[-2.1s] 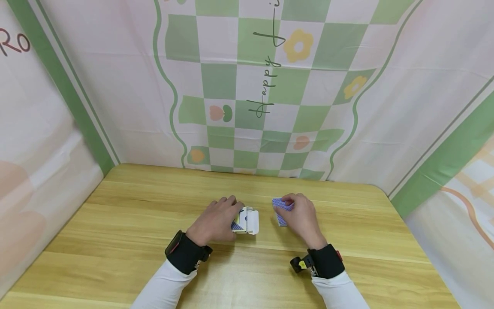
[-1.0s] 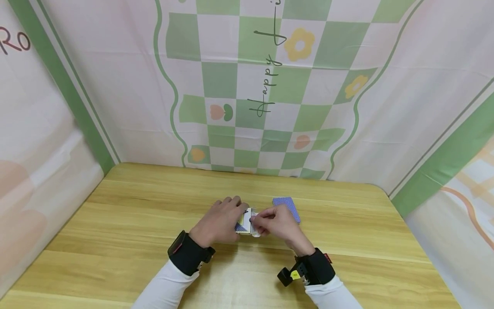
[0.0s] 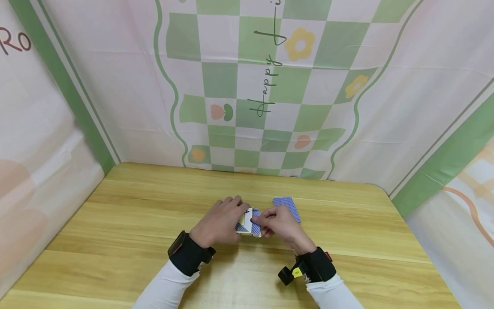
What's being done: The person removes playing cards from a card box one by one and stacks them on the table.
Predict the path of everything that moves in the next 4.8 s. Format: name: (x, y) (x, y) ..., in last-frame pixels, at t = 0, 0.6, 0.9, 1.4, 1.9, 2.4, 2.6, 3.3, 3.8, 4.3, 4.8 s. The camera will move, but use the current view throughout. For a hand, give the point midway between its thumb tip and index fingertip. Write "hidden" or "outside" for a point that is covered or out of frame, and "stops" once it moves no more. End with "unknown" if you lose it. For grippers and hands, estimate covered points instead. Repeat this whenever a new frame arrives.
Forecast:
blue-backed playing card: (255, 221) (257, 220) (257, 221) (257, 220) (257, 220) (259, 221) (261, 221) (264, 223) (265, 224) (272, 221) (286, 206)
right hand: (263, 223) (267, 219) (270, 217) (266, 220) (262, 224) (264, 224) (267, 224) (271, 226) (272, 228) (281, 222) (297, 211)

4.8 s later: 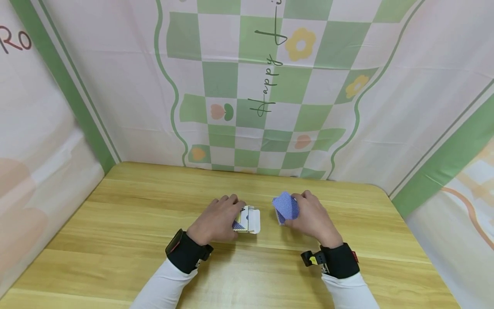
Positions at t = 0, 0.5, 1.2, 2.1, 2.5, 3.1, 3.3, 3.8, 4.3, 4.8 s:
left hand: (247, 222) (248, 222) (248, 223) (247, 213) (247, 210) (247, 210) (247, 210) (247, 210) (247, 211) (245, 214)
right hand: (297, 211) (300, 208) (298, 208) (297, 208) (296, 209) (295, 210) (295, 211) (295, 212) (295, 209) (283, 205)

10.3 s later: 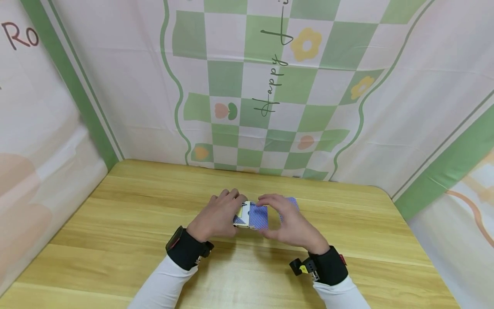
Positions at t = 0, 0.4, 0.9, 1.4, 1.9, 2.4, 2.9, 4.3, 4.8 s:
blue-backed playing card: (259, 216) (260, 218) (262, 217) (263, 215) (273, 213) (279, 206) (287, 199) (288, 208) (286, 208)
right hand: (266, 220) (265, 223) (267, 221) (273, 221) (281, 217) (287, 210) (296, 202) (296, 210) (295, 211)

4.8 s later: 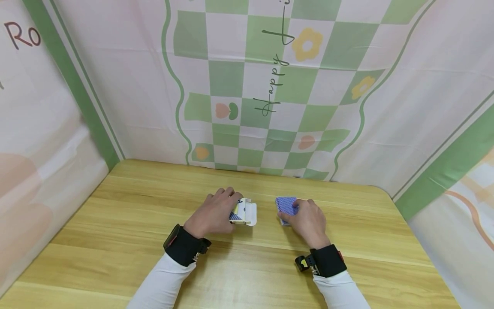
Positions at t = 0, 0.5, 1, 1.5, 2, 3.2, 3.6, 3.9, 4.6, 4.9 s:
left hand: (245, 213) (246, 214) (246, 214) (245, 214) (246, 215) (255, 216) (256, 217) (255, 216) (250, 214) (249, 214)
right hand: (295, 211) (295, 211) (295, 212) (294, 212) (286, 207) (265, 217) (265, 220) (266, 218) (272, 216) (274, 216)

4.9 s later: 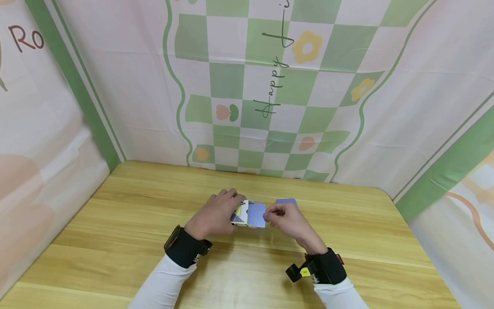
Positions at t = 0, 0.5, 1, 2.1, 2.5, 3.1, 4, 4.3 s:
blue-backed playing card: (257, 215) (257, 214) (258, 214) (262, 216) (265, 215) (276, 210) (279, 205) (279, 205)
left hand: (249, 215) (249, 214) (251, 214) (252, 216) (250, 214) (247, 213) (253, 205) (255, 208)
right hand: (274, 217) (274, 216) (272, 214) (268, 223) (274, 222) (284, 216) (286, 209) (286, 210)

